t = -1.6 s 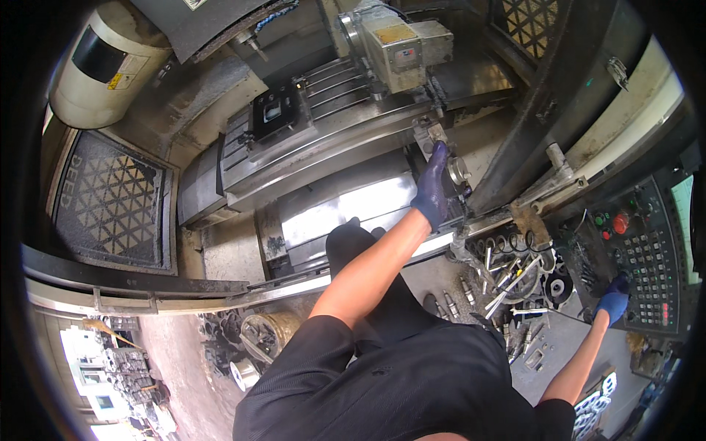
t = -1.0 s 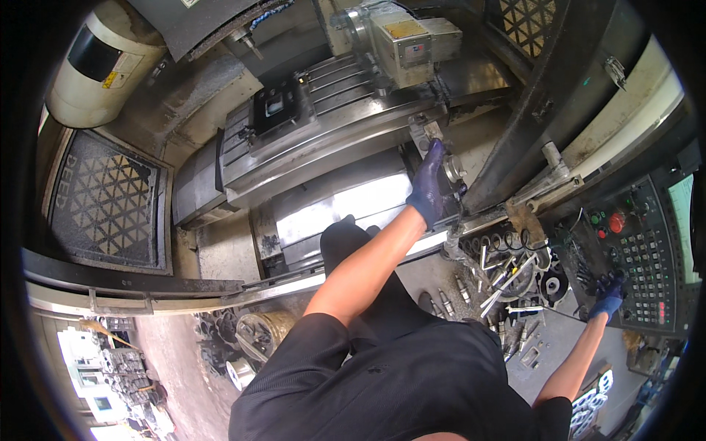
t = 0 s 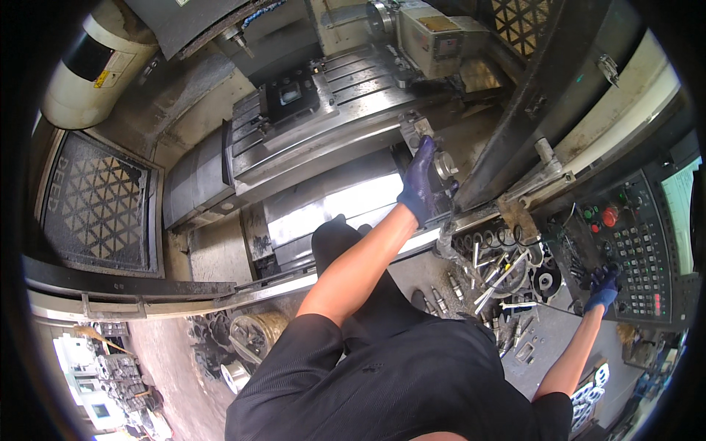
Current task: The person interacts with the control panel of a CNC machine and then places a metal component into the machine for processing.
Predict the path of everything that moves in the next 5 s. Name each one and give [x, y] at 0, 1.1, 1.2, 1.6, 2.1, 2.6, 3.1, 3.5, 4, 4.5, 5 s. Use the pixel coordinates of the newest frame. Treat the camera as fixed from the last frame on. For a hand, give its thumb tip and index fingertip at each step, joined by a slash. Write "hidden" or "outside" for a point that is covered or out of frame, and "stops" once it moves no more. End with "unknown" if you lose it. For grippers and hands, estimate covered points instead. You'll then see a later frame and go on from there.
handheld CNC jog pendant with silver handwheel: [429, 153] [420, 151] [419, 153] [404, 147] [409, 146] [417, 147] [422, 148] stops
left hand: [427, 138]/[442, 143] [416, 137]/[431, 138] [415, 138]/[432, 141] [393, 128]/[418, 135] [397, 129]/[419, 138] [408, 130]/[427, 137] stops
right hand: [615, 268]/[605, 266] [609, 270]/[609, 275] [607, 276]/[606, 276] [580, 257]/[582, 259] [585, 227]/[576, 225] [604, 247]/[599, 257] [590, 253]/[587, 256] [626, 262]/[614, 262] [606, 250]/[589, 254] [623, 269]/[614, 268] [626, 271]/[615, 269]

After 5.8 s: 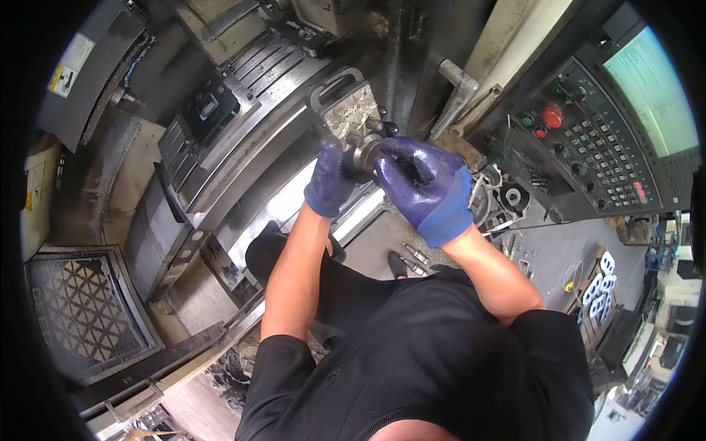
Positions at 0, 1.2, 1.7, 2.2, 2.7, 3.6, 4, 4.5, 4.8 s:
handheld CNC jog pendant with silver handwheel: [356, 127] [375, 125] [374, 121] [358, 104] [347, 93] [220, 116] [227, 129] [223, 134] [223, 137]
left hand: [326, 140]/[367, 113] [360, 135]/[374, 134] [375, 135]/[379, 129] [358, 119]/[356, 102] [348, 111]/[347, 90] [221, 119]/[229, 117] [226, 135]/[235, 136] [218, 135]/[232, 139] [216, 142]/[231, 141]
right hand: [386, 165]/[390, 146] [389, 170]/[390, 160] [399, 147]/[397, 141] [384, 136]/[382, 129] [365, 133]/[367, 131] [231, 127]/[231, 127] [230, 138]/[232, 139] [227, 147]/[229, 144] [229, 148]/[230, 144]

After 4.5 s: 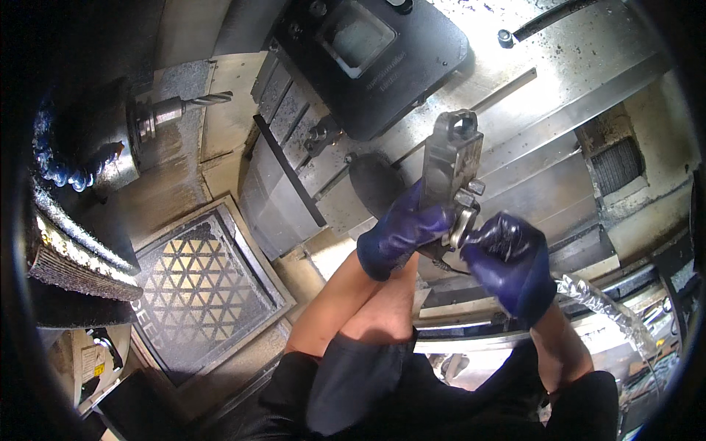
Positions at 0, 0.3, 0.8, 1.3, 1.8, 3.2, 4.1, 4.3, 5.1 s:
handheld CNC jog pendant with silver handwheel: [451, 179] [451, 187] [459, 197] [458, 193] [453, 194] [450, 190] [445, 189] [436, 187] [447, 193]
left hand: [449, 212]/[469, 179] [444, 237]/[470, 195] [446, 241]/[468, 201] [445, 234]/[467, 199] [451, 232]/[465, 198] [432, 216]/[451, 190] [417, 204]/[443, 187] [421, 200]/[449, 175] [438, 217]/[459, 190]
right hand: [473, 248]/[480, 244] [476, 242]/[481, 239] [480, 245]/[486, 242] [477, 253]/[479, 247] [475, 250]/[480, 250] [482, 241]/[485, 229] [471, 234]/[482, 204] [483, 241]/[489, 216] [476, 233]/[479, 225]

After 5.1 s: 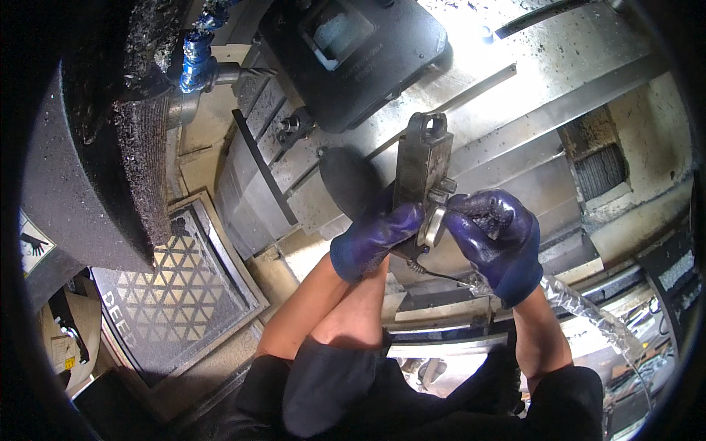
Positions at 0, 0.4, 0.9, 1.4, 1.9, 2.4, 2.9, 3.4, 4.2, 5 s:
handheld CNC jog pendant with silver handwheel: [424, 179] [414, 180] [403, 183] [393, 183] [381, 180] [381, 177] [378, 175] [363, 179] [374, 177] [382, 184]
left hand: [413, 203]/[437, 179] [409, 199]/[430, 180] [400, 206]/[422, 183] [393, 213]/[413, 182] [368, 210]/[388, 191] [370, 215]/[388, 198] [368, 219]/[386, 198] [368, 214]/[384, 186] [379, 212]/[395, 177] [367, 213]/[390, 189]
right hand: [455, 222]/[458, 213] [436, 246]/[438, 234] [434, 236]/[437, 227] [423, 239]/[425, 225] [408, 221]/[415, 188] [407, 209]/[411, 202] [407, 202]/[409, 190] [417, 229]/[418, 199] [410, 226]/[408, 207] [410, 220]/[413, 190]

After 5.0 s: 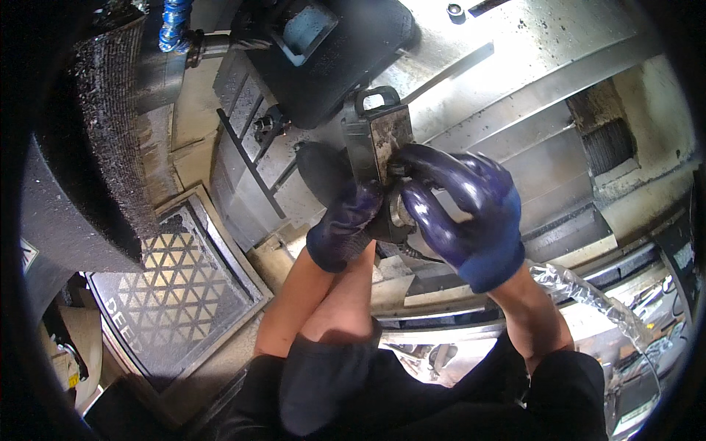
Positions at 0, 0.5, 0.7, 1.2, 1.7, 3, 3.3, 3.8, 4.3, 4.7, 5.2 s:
handheld CNC jog pendant with silver handwheel: [381, 154] [378, 157] [378, 155] [377, 152] [377, 150] [368, 148] [362, 147] [402, 185] [409, 209] [400, 206] [397, 217]
left hand: [365, 191]/[390, 162] [369, 188]/[402, 151] [372, 188]/[398, 151] [373, 184]/[391, 156] [373, 198]/[392, 169] [375, 186]/[385, 151] [372, 186]/[385, 161] [222, 126]/[239, 92] [214, 40]/[214, 24] [204, 27]/[202, 23] [208, 30]/[206, 23]
right hand: [417, 196]/[419, 158] [423, 218]/[438, 158] [418, 218]/[426, 156] [432, 194]/[441, 158] [409, 176]/[412, 166] [412, 210]/[414, 160] [410, 211]/[433, 142] [415, 241]/[425, 184] [419, 264]/[438, 204] [422, 247]/[433, 195] [422, 246]/[425, 203]

